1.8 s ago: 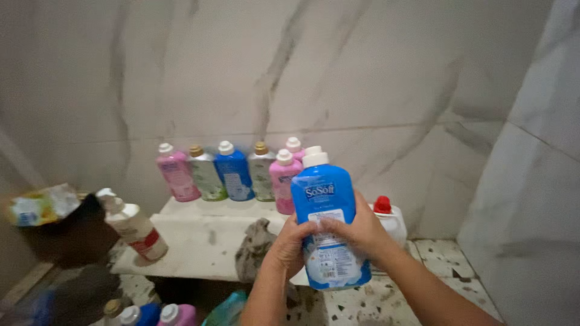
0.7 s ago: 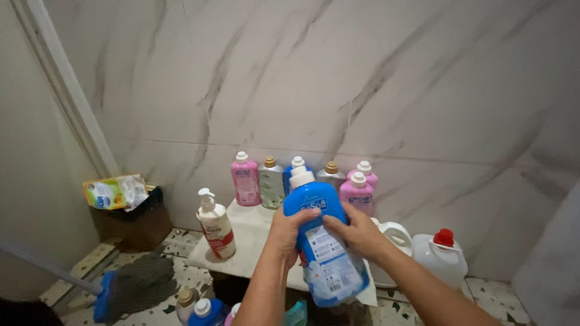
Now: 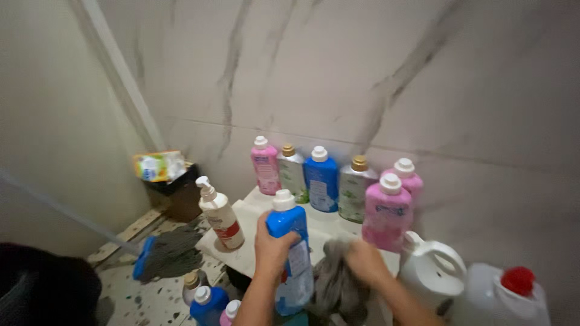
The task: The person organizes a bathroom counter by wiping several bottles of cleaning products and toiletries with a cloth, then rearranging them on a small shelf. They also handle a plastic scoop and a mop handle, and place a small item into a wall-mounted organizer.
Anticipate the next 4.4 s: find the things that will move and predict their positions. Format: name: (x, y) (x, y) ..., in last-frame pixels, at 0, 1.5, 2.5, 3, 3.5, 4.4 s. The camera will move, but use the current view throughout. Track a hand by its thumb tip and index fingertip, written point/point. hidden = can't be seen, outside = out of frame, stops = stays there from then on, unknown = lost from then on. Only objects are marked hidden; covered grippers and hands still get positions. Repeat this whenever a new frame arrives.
blue SoSoft bottle with white cap: (290, 254) (280, 195) (290, 157) (288, 169) (288, 191) (326, 196)
gray-brown cloth: (339, 283) (309, 243) (326, 224) (330, 206) (339, 230) (339, 274)
left hand: (296, 235)/(272, 210) (296, 186)/(282, 167) (281, 139)/(262, 127) (279, 173)/(268, 167) (299, 185)/(267, 173) (317, 204)/(293, 187)
right hand: (343, 249)/(347, 248) (303, 229)/(299, 197) (322, 184)/(321, 167) (337, 180)/(335, 165) (338, 209)/(338, 188) (334, 182)/(329, 156)

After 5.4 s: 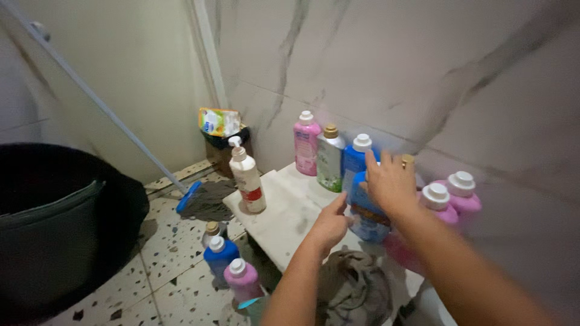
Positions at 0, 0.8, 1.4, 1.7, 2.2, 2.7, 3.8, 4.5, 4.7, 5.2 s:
blue SoSoft bottle with white cap: (370, 208) hidden hidden hidden (380, 203) stops
gray-brown cloth: (353, 288) (353, 288) (353, 288) (353, 288) (353, 288) (353, 288) (353, 288) (332, 240) (352, 212) (344, 220)
silver floral bottle with gold cap: hidden outside outside outside (158, 265) (128, 187) (222, 198) (285, 190) (294, 151) (281, 124)
left hand: (352, 223)/(345, 191) (147, 306)/(141, 289) outside outside (155, 256)/(189, 245) (123, 192)/(166, 183) (242, 200)/(235, 168) (296, 169)/(279, 147) (307, 148)/(297, 125) (290, 116)/(253, 116)
right hand: (364, 185)/(371, 153) (163, 314)/(159, 299) outside outside (141, 263)/(164, 248) (146, 110)/(159, 111) (328, 241)/(337, 233) (289, 146)/(289, 121) (328, 89)/(322, 86) (364, 132)/(343, 145)

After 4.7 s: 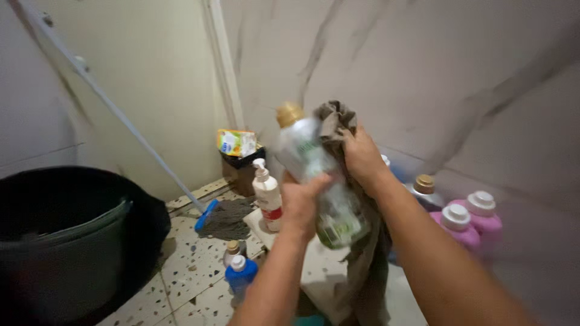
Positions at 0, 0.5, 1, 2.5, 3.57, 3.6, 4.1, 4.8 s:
gray-brown cloth: (362, 226) (355, 234) (358, 264) (368, 282) stops
silver floral bottle with gold cap: (317, 179) (306, 159) (308, 177) (349, 197) (365, 190) stops
silver floral bottle with gold cap: outside outside outside outside outside outside outside (229, 299)
left hand: (327, 177)/(317, 157) (313, 152)/(281, 151) (319, 172)/(288, 168) (344, 214)/(343, 206) (249, 282)/(251, 282) (247, 288)/(248, 289) outside (218, 262)/(217, 255)
right hand: (340, 128)/(334, 125) (370, 160)/(352, 170) (337, 234)/(354, 237) (339, 174)/(349, 168) outside outside outside (228, 286)/(230, 262)

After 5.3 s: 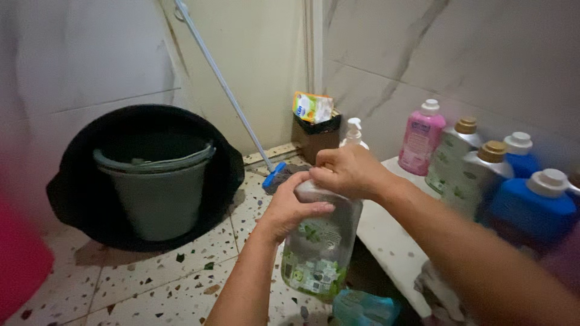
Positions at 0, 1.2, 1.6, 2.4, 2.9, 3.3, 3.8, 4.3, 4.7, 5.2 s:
silver floral bottle with gold cap: (320, 237) (322, 305) (304, 296) stops
left hand: (328, 211)/(318, 180) (312, 302)/(311, 299) (307, 247)/(308, 257) outside outside outside outside outside outside outside
right hand: (314, 175)/(324, 171) (317, 287)/(311, 286) (315, 253)/(293, 228) unknown

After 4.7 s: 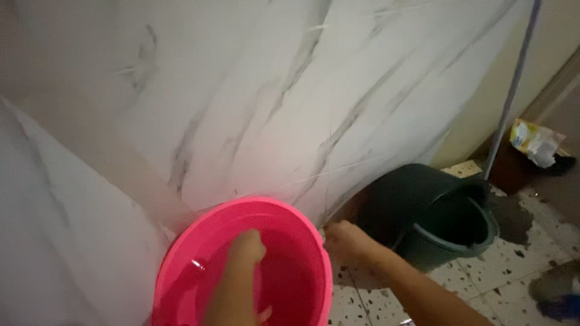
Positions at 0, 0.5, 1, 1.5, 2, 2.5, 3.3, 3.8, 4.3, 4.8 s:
cream plastic water scoop: (241, 325) (241, 325) (274, 309) (269, 301) (329, 261) outside outside outside outside outside
left hand: (258, 246)/(256, 240) outside/(255, 323) (268, 306)/(263, 297) (246, 303)/(253, 287) (311, 227)/(327, 223) (544, 285)/(549, 287) outside outside outside outside
right hand: (326, 243)/(330, 242) (303, 291)/(305, 288) (304, 284)/(305, 281) (312, 282)/(303, 263) (357, 294)/(363, 292) outside outside outside outside outside

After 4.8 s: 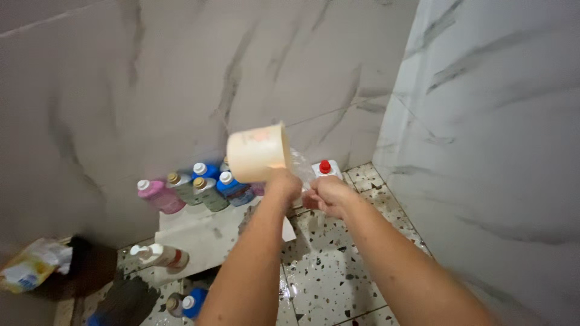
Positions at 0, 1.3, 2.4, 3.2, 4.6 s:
cream plastic water scoop: (259, 154) (233, 179) hidden outside outside
left hand: (292, 179)/(291, 179) (239, 276)/(225, 243) unknown
right hand: (310, 184)/(308, 185) (305, 252)/(305, 255) unknown

